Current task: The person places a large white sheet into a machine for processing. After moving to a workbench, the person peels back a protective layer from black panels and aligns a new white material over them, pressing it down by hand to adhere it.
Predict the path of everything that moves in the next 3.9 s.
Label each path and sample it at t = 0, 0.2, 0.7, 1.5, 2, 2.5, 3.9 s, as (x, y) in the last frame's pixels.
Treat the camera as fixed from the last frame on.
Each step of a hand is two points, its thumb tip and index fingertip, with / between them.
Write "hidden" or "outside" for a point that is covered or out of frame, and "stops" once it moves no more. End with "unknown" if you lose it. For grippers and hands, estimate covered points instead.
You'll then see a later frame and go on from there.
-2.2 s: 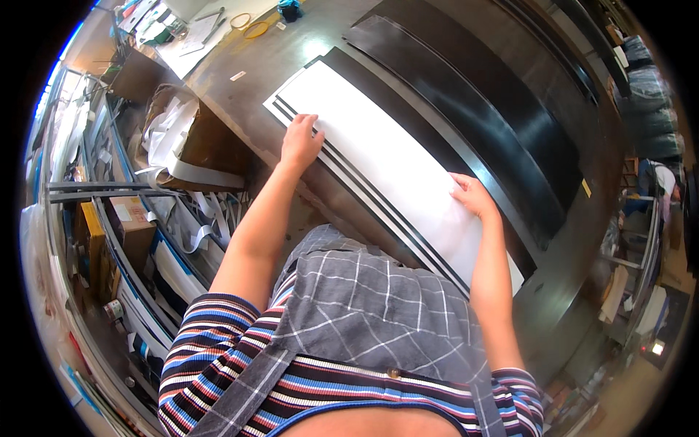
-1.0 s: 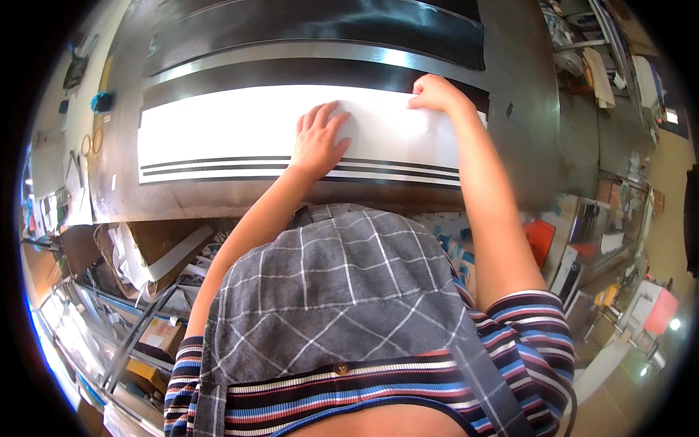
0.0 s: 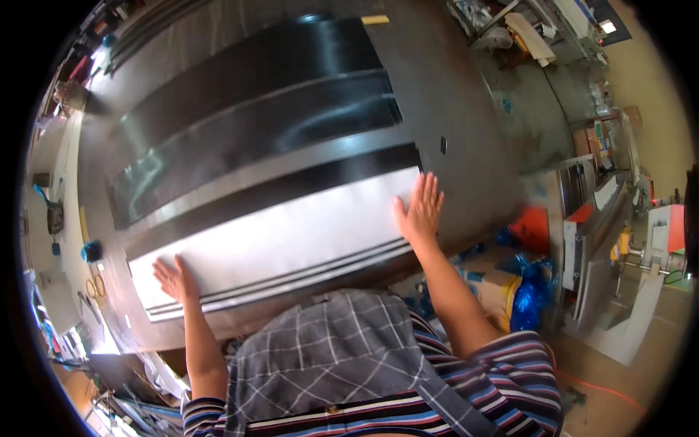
wide glossy black sheet: (240, 76) (240, 76) (253, 74) (263, 113) (267, 229) stops
white sheet with black backing: (253, 131) (253, 131) (253, 131) (253, 131) (253, 131) (245, 150) (215, 147)
left hand: (178, 258)/(158, 259) (154, 273)/(138, 280) (163, 264)/(144, 262) (148, 190)/(163, 179) (186, 300)/(183, 300) (237, 187)/(224, 168) (230, 187)/(202, 173)
right hand: (397, 199)/(424, 175) (399, 200)/(425, 176) (376, 41)/(373, 50) (449, 84)/(456, 47) (395, 187)/(401, 186) (365, 84)/(359, 94) (202, 89)/(223, 76)

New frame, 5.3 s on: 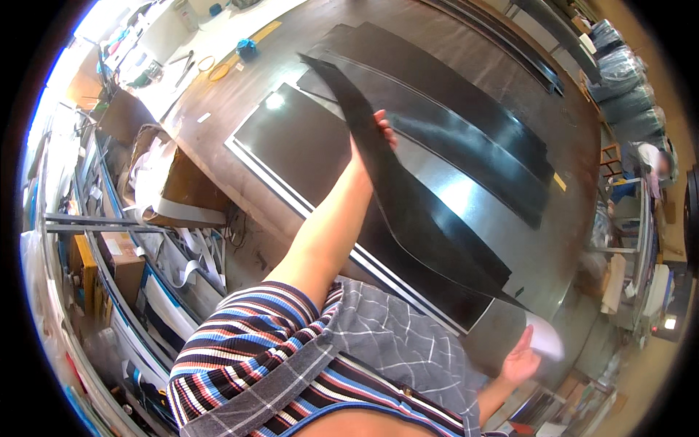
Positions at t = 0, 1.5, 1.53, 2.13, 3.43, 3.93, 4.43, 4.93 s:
white sheet with black backing: (410, 213) (371, 189) (371, 189) (375, 188) (383, 192) (382, 194) (384, 195) (392, 206)
left hand: (367, 116)/(380, 112) (313, 182)/(298, 153) (313, 183)/(298, 153) (320, 183)/(306, 152) (292, 157)/(290, 138) (296, 157)/(292, 139) (295, 156)/(293, 136) (292, 150)/(290, 135)
right hand: (535, 350)/(532, 329) (419, 206)/(417, 204) (419, 206)/(417, 203) (425, 203)/(423, 202) (433, 204)/(436, 206) (438, 206)/(441, 207) (438, 205)/(440, 205) (484, 250)/(491, 251)

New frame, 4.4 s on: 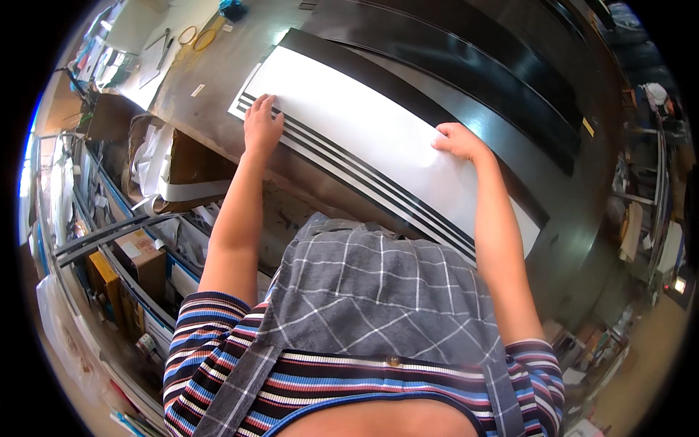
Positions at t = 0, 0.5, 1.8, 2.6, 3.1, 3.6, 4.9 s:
white sheet with black backing: (382, 133) (391, 144) (391, 150) (378, 143) (378, 143) (378, 143) (375, 132)
left hand: (279, 116)/(273, 97) (276, 111)/(271, 95) (402, 181)/(421, 166) (419, 231)/(441, 215) (359, 109)/(339, 81) (270, 66)/(246, 57) (294, 60)/(289, 48)
right hand: (434, 145)/(437, 145) (487, 188)/(495, 189) (502, 217)/(505, 206) (442, 202)/(468, 191) (486, 211)/(513, 210) (499, 216)/(522, 217) unknown

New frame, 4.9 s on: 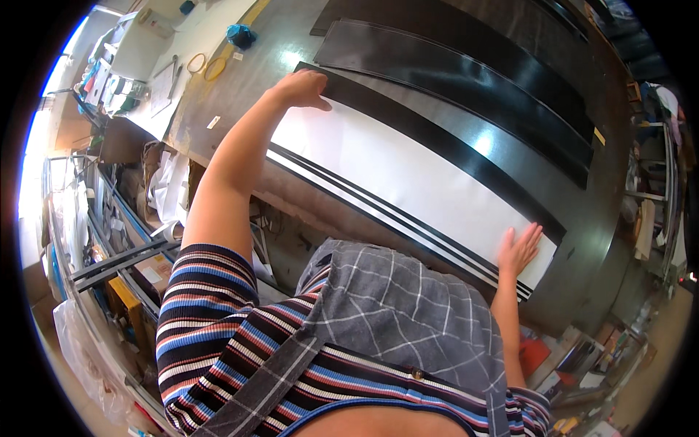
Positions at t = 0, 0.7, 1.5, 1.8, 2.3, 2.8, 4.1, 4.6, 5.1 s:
white sheet with black backing: (410, 175) (405, 173) (415, 193) (415, 193) (415, 193) (415, 193) hidden hidden hidden
wide glossy black sheet: (481, 46) (481, 46) (481, 46) (481, 46) (481, 46) (488, 56) (473, 191) (472, 282) (472, 282)
white sheet with black backing: (464, 85) (464, 85) (464, 85) (464, 85) (464, 85) (464, 85) (464, 85) (449, 89) (442, 94)
left hand: (325, 104)/(317, 90) (273, 129)/(269, 124) (296, 117)/(268, 104) (286, 115)/(261, 100) (329, 138)/(319, 113) (341, 188)/(331, 165) (301, 162)/(293, 161) (447, 133)/(454, 108) (464, 147)/(471, 120)

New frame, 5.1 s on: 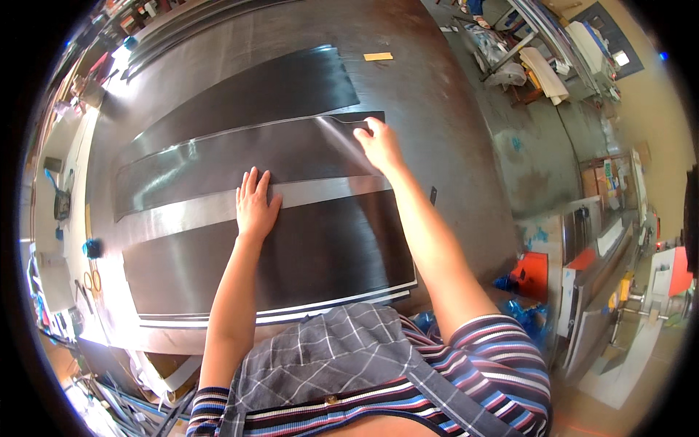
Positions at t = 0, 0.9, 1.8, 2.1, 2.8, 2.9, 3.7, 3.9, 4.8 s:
white sheet with black backing: (257, 156) (314, 124) (330, 207) (365, 241) (329, 202) (302, 221) (270, 224) (263, 243) (267, 236)
left hand: (277, 196)/(267, 171) (284, 143)/(274, 133) (271, 149)/(294, 140) (322, 145)/(350, 145) (219, 223)/(223, 206) (224, 243)/(224, 230) (223, 280)/(196, 270) (219, 288)/(189, 278) (201, 288)/(180, 280)
right hand: (355, 132)/(359, 126) (543, 83)/(513, 41) (507, 246)/(504, 239) (627, 307)/(628, 309) (507, 250)/(509, 250) (488, 233)/(501, 231) (334, 209)/(328, 200) (317, 223)/(311, 213) (312, 219)/(307, 209)

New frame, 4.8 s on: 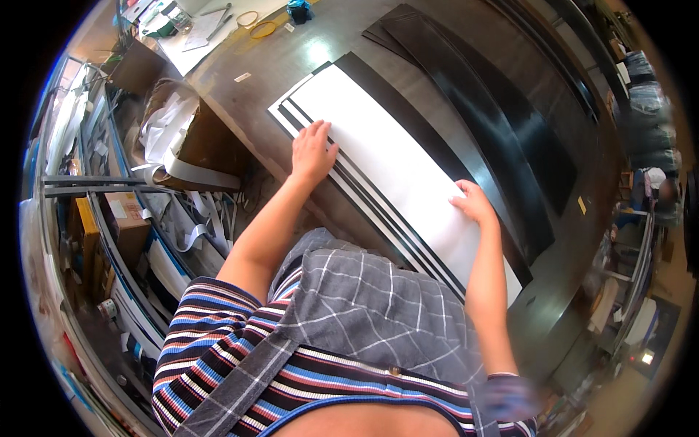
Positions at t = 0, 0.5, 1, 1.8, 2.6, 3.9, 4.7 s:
white sheet with black backing: (398, 173) (415, 179) (418, 184) (431, 196) (450, 220) (430, 205) (430, 205)
wide glossy black sheet: (513, 107) (513, 107) (513, 107) (513, 107) (513, 107) (513, 107) (532, 133)
left hand: (334, 146)/(327, 123) (332, 129)/(330, 115) (326, 127)/(324, 113) (363, 145)/(361, 124) (441, 235)/(464, 217) (313, 94)/(297, 77) (454, 163)/(467, 132)
right hand: (450, 200)/(450, 191) (458, 201)/(458, 193) (462, 210)/(466, 201) (487, 248)/(495, 250) (498, 273)/(506, 274) (480, 285)/(502, 289) (544, 193)/(545, 200)

